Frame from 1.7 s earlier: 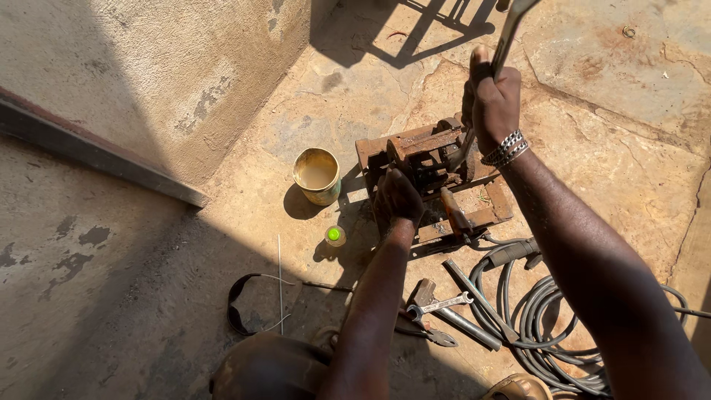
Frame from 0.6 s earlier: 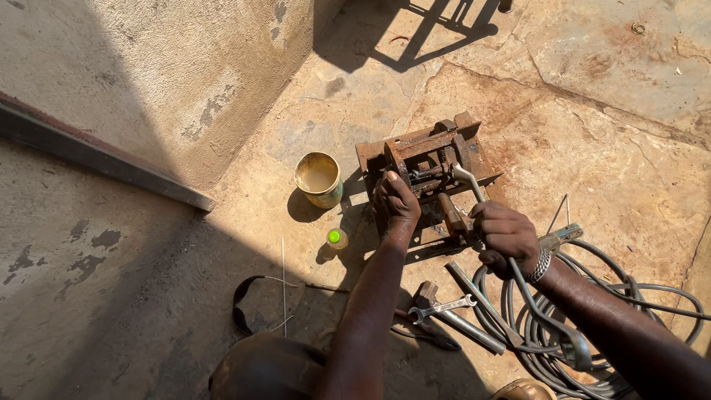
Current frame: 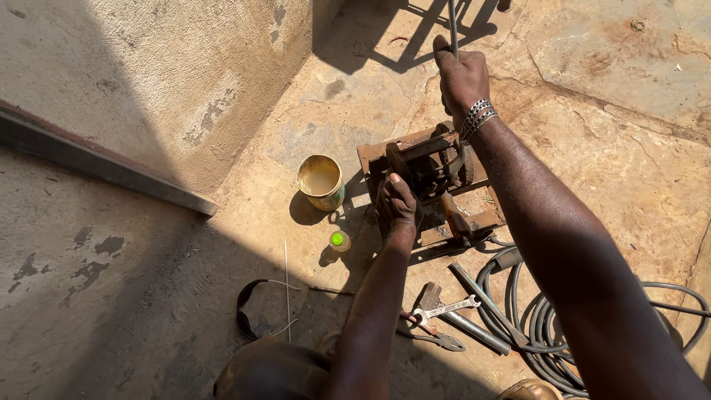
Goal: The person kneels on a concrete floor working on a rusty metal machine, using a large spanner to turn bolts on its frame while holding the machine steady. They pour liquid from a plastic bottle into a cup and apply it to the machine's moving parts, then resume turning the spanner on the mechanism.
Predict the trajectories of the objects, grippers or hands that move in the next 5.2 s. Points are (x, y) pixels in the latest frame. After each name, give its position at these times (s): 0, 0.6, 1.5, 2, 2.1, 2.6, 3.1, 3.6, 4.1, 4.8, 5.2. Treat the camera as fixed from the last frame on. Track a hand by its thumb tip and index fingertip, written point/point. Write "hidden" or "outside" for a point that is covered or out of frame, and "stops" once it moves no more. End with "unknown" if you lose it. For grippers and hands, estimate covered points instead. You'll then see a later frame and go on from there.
large steel ring spanner: (457, 64) (493, 81) (513, 248) (523, 153) (498, 101) (459, 67) (500, 248) (517, 270) (508, 89) (525, 181) (495, 251)
left hand: (395, 166)/(403, 177) (395, 170)/(404, 173) (398, 172)/(405, 172) (394, 172)/(403, 181) (395, 171)/(402, 179) (397, 171)/(394, 164) (400, 173)/(404, 169) (398, 175)/(406, 178) (403, 173)/(406, 178) (400, 174)/(406, 174) (399, 172)/(405, 171)
right hand: (438, 33)/(453, 76) (481, 69)/(476, 103) (482, 250)/(496, 248) (499, 141)/(496, 172) (475, 92)/(478, 126) (441, 48)/(450, 91) (478, 270)/(491, 258) (490, 278)/(503, 266) (496, 73)/(498, 107) (490, 178)/(496, 188) (475, 279)/(490, 268)

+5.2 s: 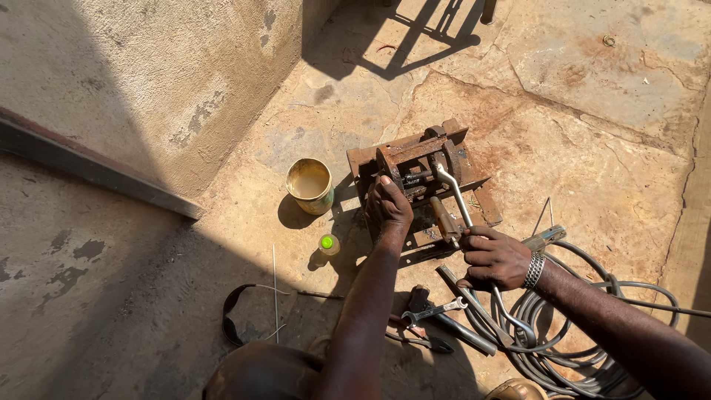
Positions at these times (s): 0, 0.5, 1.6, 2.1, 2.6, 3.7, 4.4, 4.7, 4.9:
large steel ring spanner: (480, 253) (518, 164) (525, 205) (512, 244) (479, 263) (445, 85) (502, 233) (482, 244) (482, 269)
right hand: (462, 281)/(476, 270) (499, 154)/(495, 182) (496, 202)/(500, 215) (476, 244)/(491, 243) (457, 258)/(468, 252) (428, 78)/(426, 93) (474, 222)/(479, 231) (458, 262)/(473, 252) (455, 276)/(480, 269)

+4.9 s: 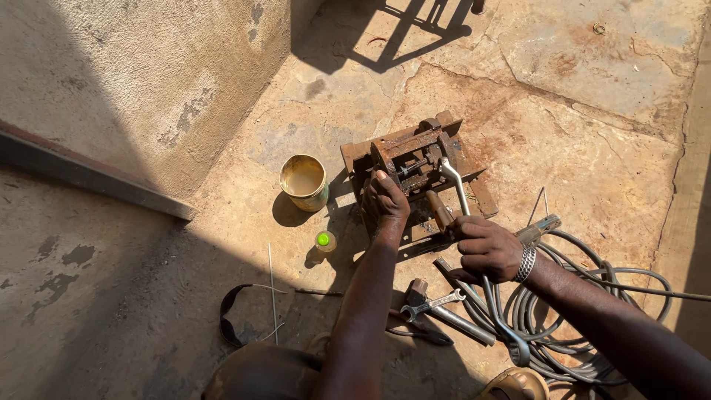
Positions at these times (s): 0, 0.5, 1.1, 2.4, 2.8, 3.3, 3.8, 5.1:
large steel ring spanner: (480, 261) (455, 78) (486, 130) (477, 252) (476, 119) (476, 68) (450, 68) (627, 285)
left hand: (381, 169)/(390, 176) (382, 167)/(383, 158) (385, 169)/(391, 181) (375, 168)/(380, 185) (361, 155)/(364, 163) (378, 155)/(392, 169) (379, 158)/(384, 163) (357, 153)/(352, 160)
right hand: (453, 268)/(477, 261) (447, 64)/(450, 101) (469, 122)/(469, 148) (456, 272)/(480, 264) (463, 94)/(465, 124) (476, 17)/(464, 67) (444, 19)/(448, 64) (616, 266)/(571, 273)

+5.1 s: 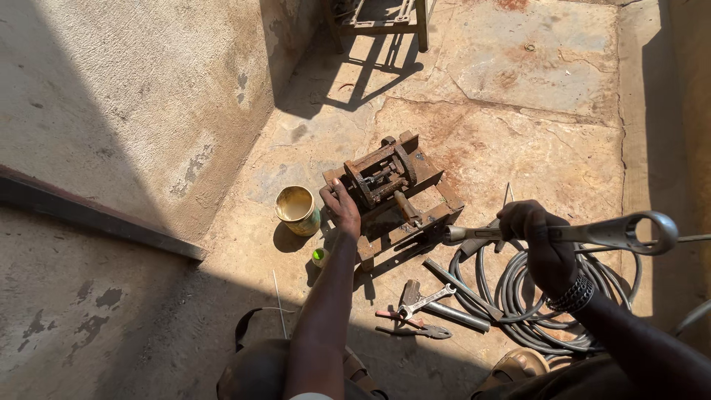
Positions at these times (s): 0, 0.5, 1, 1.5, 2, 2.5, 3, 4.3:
large steel ring spanner: (550, 233) (505, 161) (433, 141) (406, 98) (435, 150) (465, 221) (427, 109) (436, 164)
left hand: (338, 178)/(336, 185) (367, 204)/(356, 191) (371, 218)/(367, 200) (375, 222)/(372, 209) (363, 225)/(366, 213) (358, 228)/(353, 217) (372, 229)/(372, 213) (358, 234)/(363, 216)
right hand: (535, 219)/(512, 236) (480, 147)/(474, 162) (411, 134)/(420, 148) (382, 94)/(402, 115) (416, 147)/(425, 164) (457, 227)/(454, 222) (408, 90)/(426, 123) (413, 162)/(420, 173)

